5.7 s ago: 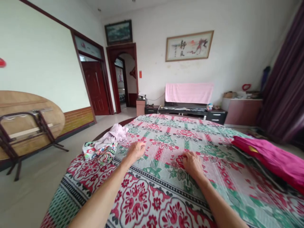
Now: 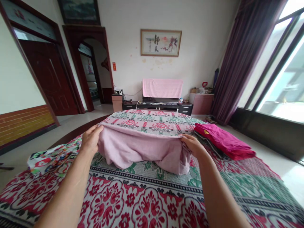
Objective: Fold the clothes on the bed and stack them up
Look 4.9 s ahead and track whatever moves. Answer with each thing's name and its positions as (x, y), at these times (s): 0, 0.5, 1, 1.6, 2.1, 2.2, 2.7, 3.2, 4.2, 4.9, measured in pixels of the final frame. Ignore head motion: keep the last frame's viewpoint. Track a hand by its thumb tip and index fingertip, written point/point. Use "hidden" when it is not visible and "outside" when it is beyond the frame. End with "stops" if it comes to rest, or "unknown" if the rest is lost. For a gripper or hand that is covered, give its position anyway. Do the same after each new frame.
light pink T-shirt: (143, 149) (142, 155) (143, 133) (143, 136) (143, 134) (144, 134) (147, 139) (147, 138) (147, 148) (147, 148)
left hand: (105, 126)/(103, 125) (108, 147)/(104, 150) (118, 126)/(114, 119) (117, 148)/(115, 142) (118, 144)/(117, 137) (120, 142)/(119, 136) (121, 142)/(120, 142) (117, 146)/(118, 142) (112, 145)/(108, 151) (112, 145)/(110, 150)
right hand: (180, 138)/(178, 139) (179, 145)/(182, 149) (172, 125)/(173, 120) (161, 149)/(163, 142) (168, 138)/(165, 137) (171, 137)/(168, 135) (184, 135)/(186, 134) (149, 155)/(146, 150) (163, 162)/(167, 166) (174, 178)/(166, 164)

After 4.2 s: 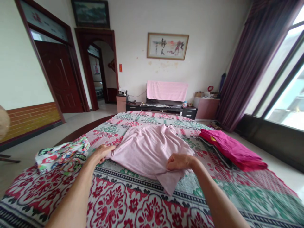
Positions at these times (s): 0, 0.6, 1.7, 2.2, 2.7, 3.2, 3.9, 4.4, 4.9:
light pink T-shirt: (151, 152) (152, 152) (151, 151) (172, 154) (156, 94) (154, 139) (150, 147) (152, 149) (153, 148)
left hand: (116, 146)/(112, 152) (116, 146)/(114, 151) (110, 144)/(111, 145) (89, 115)/(88, 120) (112, 74)/(113, 71) (122, 137)/(121, 137) (106, 148)/(107, 145) (123, 148)/(122, 145) (124, 150)/(123, 147)
right hand: (168, 168)/(172, 172) (179, 186)/(171, 170) (206, 160)/(194, 153) unknown

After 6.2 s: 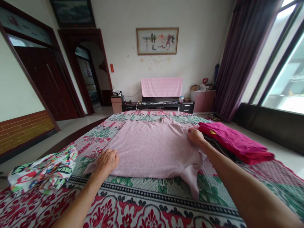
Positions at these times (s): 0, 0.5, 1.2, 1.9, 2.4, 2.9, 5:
light pink T-shirt: (151, 149) (151, 149) (145, 149) (146, 151) (146, 146) (146, 144) (149, 138)
left hand: (117, 155)/(116, 152) (117, 155)/(117, 152) (98, 172)/(105, 168) (98, 169)/(104, 166) (97, 171)/(106, 165) unknown

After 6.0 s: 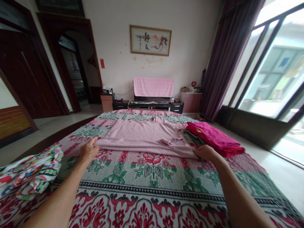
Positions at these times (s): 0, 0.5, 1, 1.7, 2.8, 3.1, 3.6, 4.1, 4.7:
light pink T-shirt: (143, 137) (143, 137) (144, 137) (144, 145) stops
left hand: (97, 146)/(98, 138) (100, 145)/(96, 148) (93, 142)/(94, 136) unknown
right hand: (194, 153)/(197, 158) (185, 148)/(188, 144) (193, 150)/(190, 149) (187, 148)/(186, 147) (177, 141)/(175, 141) (179, 141)/(177, 137) (188, 148)/(186, 147) (186, 145)/(183, 143) (167, 149)/(165, 146)

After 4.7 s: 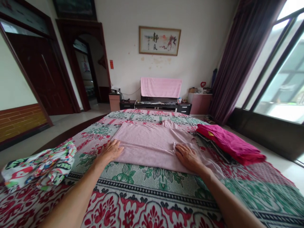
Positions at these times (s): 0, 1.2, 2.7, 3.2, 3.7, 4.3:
left hand: (122, 147)/(121, 145) (110, 144)/(109, 147) (118, 146)/(114, 144) (118, 146)/(114, 144) (133, 150)/(136, 145) (138, 157)/(136, 146)
right hand: (177, 152)/(174, 148) (156, 147)/(153, 146) (177, 140)/(175, 142) (176, 140)/(172, 135) (198, 148)/(198, 152) (203, 153)/(203, 157)

